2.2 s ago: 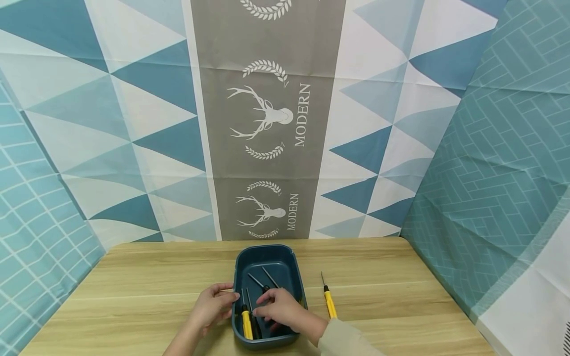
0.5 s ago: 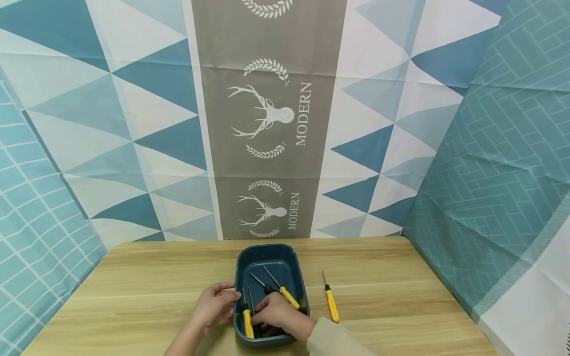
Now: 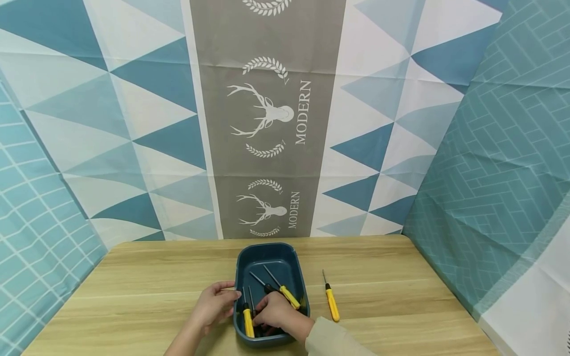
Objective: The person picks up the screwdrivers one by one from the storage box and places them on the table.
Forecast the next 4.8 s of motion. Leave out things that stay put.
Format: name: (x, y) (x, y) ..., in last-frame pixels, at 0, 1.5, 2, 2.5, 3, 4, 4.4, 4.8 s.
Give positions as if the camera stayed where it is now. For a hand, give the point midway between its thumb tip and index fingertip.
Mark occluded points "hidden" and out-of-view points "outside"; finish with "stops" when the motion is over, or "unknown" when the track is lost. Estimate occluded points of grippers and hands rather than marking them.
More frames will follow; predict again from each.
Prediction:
black-handled screwdriver: (256, 320) (261, 315) (265, 313) (264, 312) (262, 310) (263, 306) (265, 304) (270, 302)
right hand: (247, 324) (255, 324) (258, 320) (255, 319) (254, 311) (254, 307) (256, 304) (260, 301)

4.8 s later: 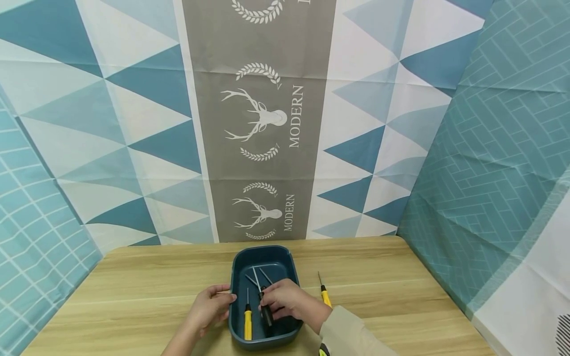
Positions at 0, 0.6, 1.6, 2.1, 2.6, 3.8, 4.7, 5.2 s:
black-handled screwdriver: (265, 304) (269, 301) (275, 300) (275, 299) (276, 299) (280, 297) (286, 294) (289, 294)
right hand: (255, 303) (259, 302) (266, 300) (266, 299) (267, 298) (271, 296) (278, 292) (281, 292)

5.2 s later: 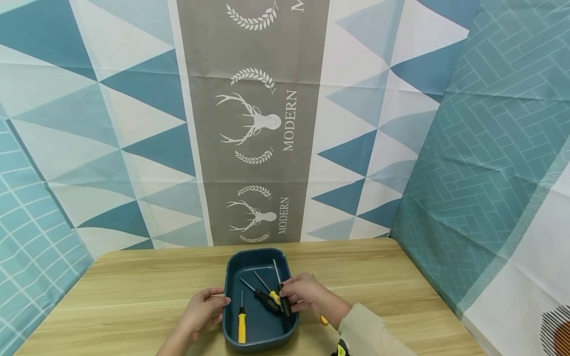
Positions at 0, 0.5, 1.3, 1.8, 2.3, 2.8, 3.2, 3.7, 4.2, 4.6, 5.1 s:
black-handled screwdriver: (283, 296) (287, 293) (296, 293) (302, 293) (305, 294) (309, 293) (311, 293) (313, 293) (316, 294) (321, 295) (326, 297)
right hand: (275, 294) (279, 292) (289, 291) (295, 291) (298, 292) (302, 292) (304, 292) (307, 292) (310, 294) (315, 295) (320, 297)

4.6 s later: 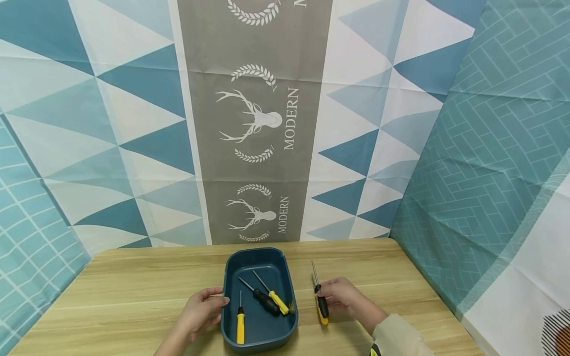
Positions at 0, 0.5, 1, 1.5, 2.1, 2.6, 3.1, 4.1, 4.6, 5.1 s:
right hand: (315, 295) (320, 298) (322, 299) (324, 303) (324, 303) (323, 302) (323, 302) (322, 302) (322, 302) (326, 299)

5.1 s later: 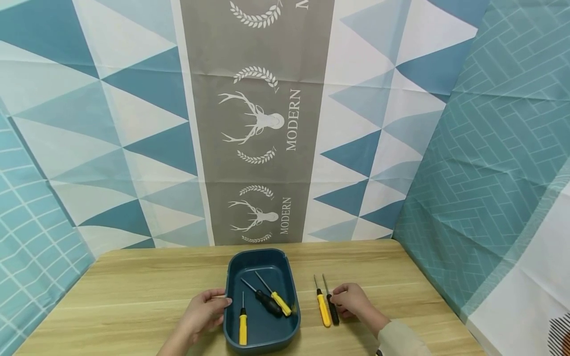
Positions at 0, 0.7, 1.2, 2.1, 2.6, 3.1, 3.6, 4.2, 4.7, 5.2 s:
right hand: (329, 301) (329, 291) (326, 285) (315, 287) (308, 289) (303, 289) (299, 290) (295, 291) (291, 292) (280, 292)

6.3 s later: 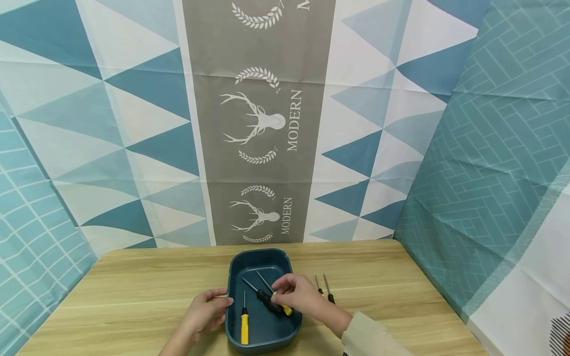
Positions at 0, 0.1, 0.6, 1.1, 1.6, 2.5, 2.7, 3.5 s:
right hand: (266, 297) (265, 298) (258, 303) (253, 306) (251, 309) (242, 311) stops

